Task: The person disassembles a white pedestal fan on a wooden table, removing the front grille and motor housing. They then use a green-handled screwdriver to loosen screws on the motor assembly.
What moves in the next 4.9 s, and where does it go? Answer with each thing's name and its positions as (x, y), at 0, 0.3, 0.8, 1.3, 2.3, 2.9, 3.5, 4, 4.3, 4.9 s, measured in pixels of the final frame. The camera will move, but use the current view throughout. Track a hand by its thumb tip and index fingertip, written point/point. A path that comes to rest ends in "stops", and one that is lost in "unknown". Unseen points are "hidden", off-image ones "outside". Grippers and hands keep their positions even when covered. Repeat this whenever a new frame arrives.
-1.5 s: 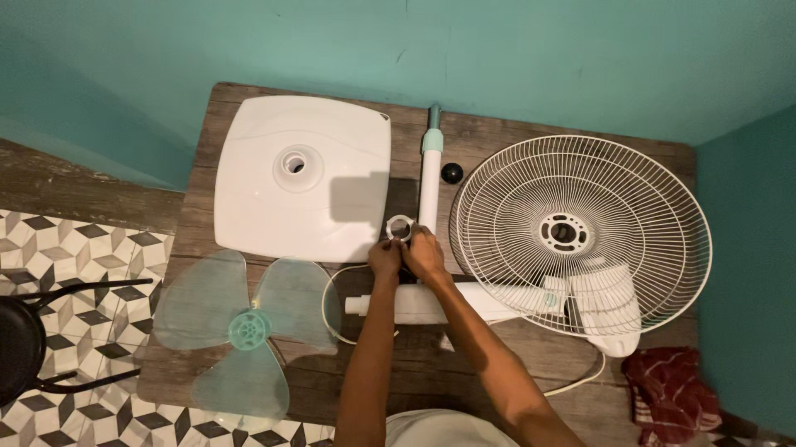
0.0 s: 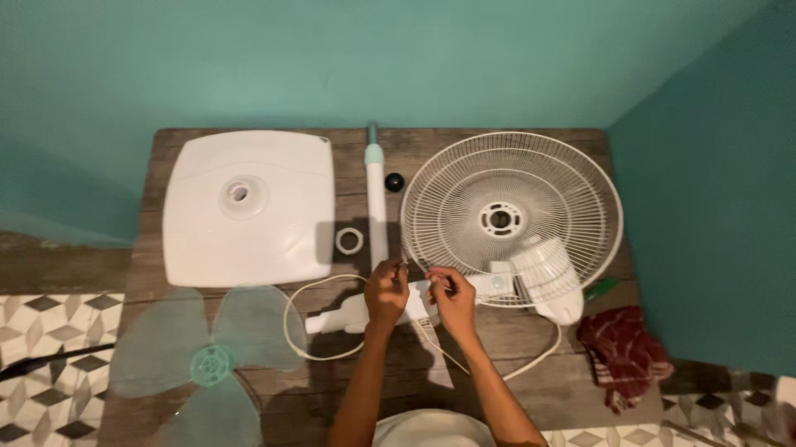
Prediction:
white wire fan grille: (505, 220) (505, 220) (500, 216) (501, 214) (495, 201) (495, 204) (493, 206) (490, 205) stops
white fan motor and control column: (448, 293) (445, 291) (451, 293) (452, 296) (456, 321) (457, 327) stops
left hand: (403, 267)/(400, 260) (438, 273)/(422, 268) (425, 283)/(423, 277) (441, 315)/(432, 275) (439, 341)/(441, 303) (443, 350)/(442, 308) (449, 348)/(445, 309) stops
right hand: (433, 277)/(430, 271) (495, 297)/(494, 293) (511, 296)/(533, 290) (509, 289)/(525, 276) (497, 283)/(510, 274) (492, 281)/(504, 273) (483, 280)/(497, 273) (486, 279)/(498, 275) (487, 279)/(497, 271) (492, 275)/(498, 271)

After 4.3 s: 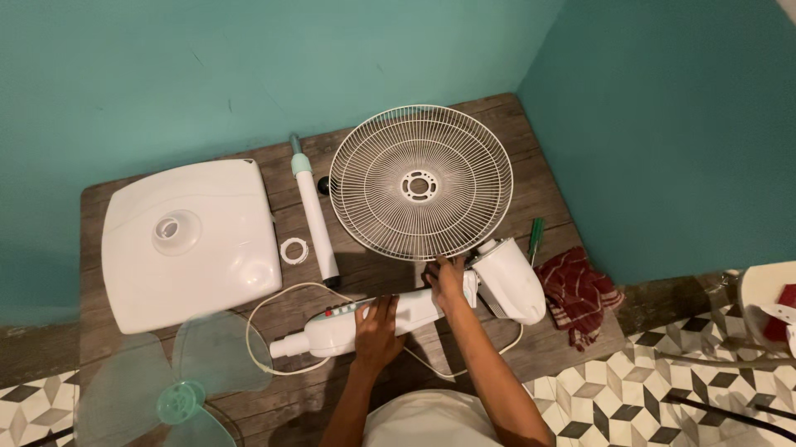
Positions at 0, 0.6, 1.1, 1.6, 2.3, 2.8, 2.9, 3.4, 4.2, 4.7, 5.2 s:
white fan motor and control column: (417, 309) (418, 308) (419, 310) (424, 314) (427, 312) (426, 311) (426, 311) (427, 310) (425, 303) (428, 306) (436, 309)
left hand: (401, 334)/(396, 296) (405, 335)/(397, 297) (394, 334)/(397, 300) (407, 340)/(403, 305) (408, 342)/(406, 305) (408, 335)/(407, 300) (407, 337)/(406, 299) (412, 336)/(408, 299) (413, 327)/(407, 289) (420, 326)/(409, 288) (432, 332)/(411, 291)
right hand: (438, 258)/(448, 248) (440, 252)/(446, 247) (444, 250)/(452, 249) (456, 247)/(463, 243) (451, 252)/(450, 240) (450, 252)/(451, 246) (448, 253)/(451, 245) (453, 264)/(460, 255) (462, 295)/(468, 285) (485, 317)/(491, 308) (530, 308)/(540, 296)

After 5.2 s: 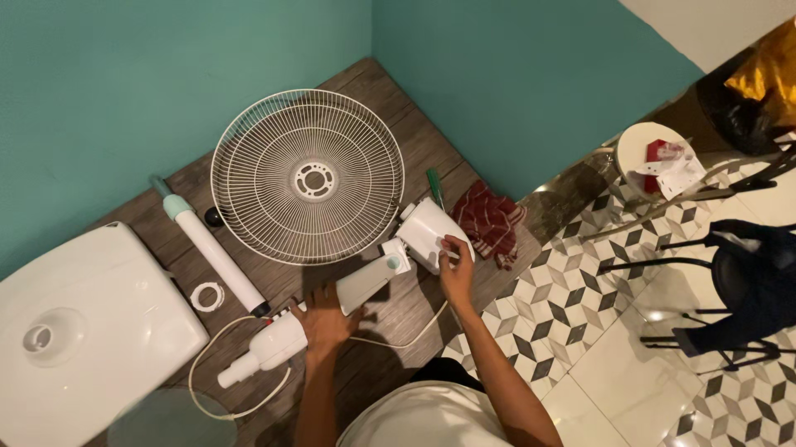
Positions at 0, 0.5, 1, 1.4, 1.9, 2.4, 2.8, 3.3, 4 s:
left hand: (363, 311)/(330, 281) (402, 251)/(380, 249) (415, 234)/(400, 247) (420, 229)/(404, 222) (431, 235)/(395, 226) (441, 251)/(400, 218) (440, 257)/(400, 228) (445, 258)/(400, 220) (447, 258)/(400, 220)
right hand: (443, 252)/(447, 238) (435, 233)/(450, 219) (434, 226)/(453, 215) (438, 226)/(453, 214) (447, 229)/(462, 215) (471, 222)/(460, 210) (468, 218)/(455, 210) (465, 220)/(456, 210) (472, 204)/(455, 201)

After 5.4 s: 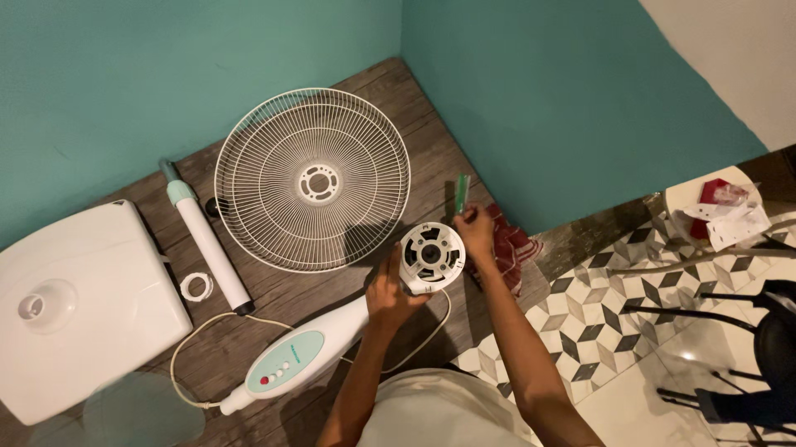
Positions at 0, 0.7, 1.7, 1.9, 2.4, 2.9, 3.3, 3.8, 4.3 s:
white fan motor and control column: (348, 322) (340, 327) (334, 326) (331, 326) (333, 326) (332, 327) stops
green-handled screwdriver: (461, 201) (515, 259) (484, 289) (480, 290) (473, 290) (455, 291) (453, 293) (450, 311) (445, 312)
left hand: (433, 295)/(397, 241) (435, 296)/(397, 249) (428, 298)/(394, 247) (426, 299)/(389, 245) (426, 299)/(391, 247) (422, 299)/(390, 249) (424, 299)/(390, 251) (412, 291)/(391, 252) (419, 299)/(388, 254)
right hand: (459, 216)/(466, 209) (505, 260)/(525, 252) (475, 289)/(491, 278) (472, 289)/(487, 279) (467, 289)/(479, 278) (442, 286)/(467, 275) (441, 292)/(457, 279) (437, 288)/(448, 289) (438, 297)/(474, 282)

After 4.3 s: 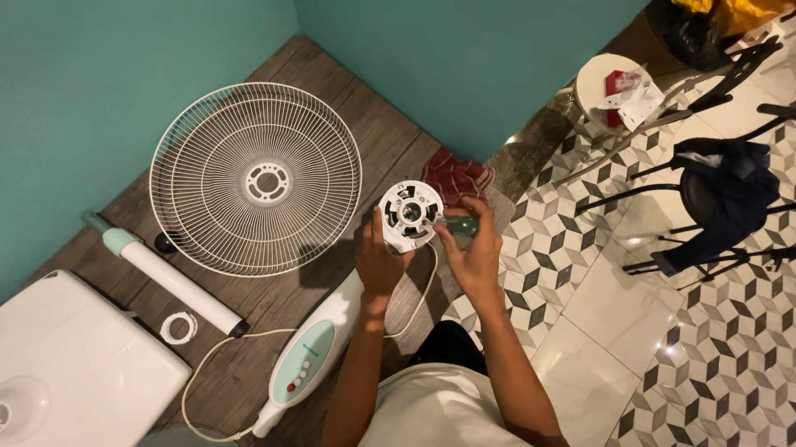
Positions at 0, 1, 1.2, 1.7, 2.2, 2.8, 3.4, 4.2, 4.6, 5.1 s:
green-handled screwdriver: (453, 225) (443, 224) (447, 232) (439, 237) (438, 237) (434, 239) (434, 228) (431, 238) (436, 237) (454, 240)
left hand: (416, 244)/(375, 208) (419, 243)/(375, 209) (422, 243)/(375, 209) (417, 239)/(372, 208) (418, 244)/(372, 208) (415, 242)/(371, 208) (418, 238)/(366, 209) (419, 230)/(363, 204) (424, 231)/(363, 208) (414, 238)/(358, 211)
right hand: (437, 226)/(466, 199) (442, 234)/(460, 207) (446, 243)/(453, 225) (427, 236)/(452, 230) (427, 246)/(448, 229) (430, 248)/(430, 214) (424, 234)/(427, 222) (408, 231)/(419, 233) (413, 229)/(423, 232) (435, 226)/(441, 232)

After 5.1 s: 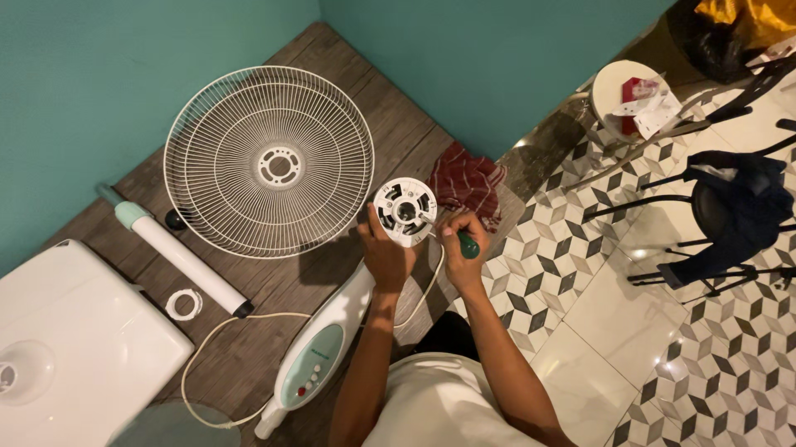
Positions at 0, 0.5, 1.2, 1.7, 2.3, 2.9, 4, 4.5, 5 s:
green-handled screwdriver: (464, 242) (447, 242) (442, 248) (420, 262) (421, 255) (421, 252) (428, 256) (419, 251) (419, 254)
left hand: (421, 237)/(368, 207) (422, 238)/(363, 203) (423, 235)/(367, 200) (415, 233)/(367, 196) (413, 230)/(368, 198) (412, 233)/(372, 197) (422, 232)/(369, 198) (409, 225)/(383, 198) (415, 230)/(367, 194)
right hand: (445, 227)/(451, 233) (435, 230)/(445, 227) (428, 238)/(449, 234) (408, 257)/(411, 247) (416, 266)/(430, 246) (412, 262)/(425, 246) (419, 260)/(438, 251) (413, 261)/(432, 255) (407, 268)/(415, 259)

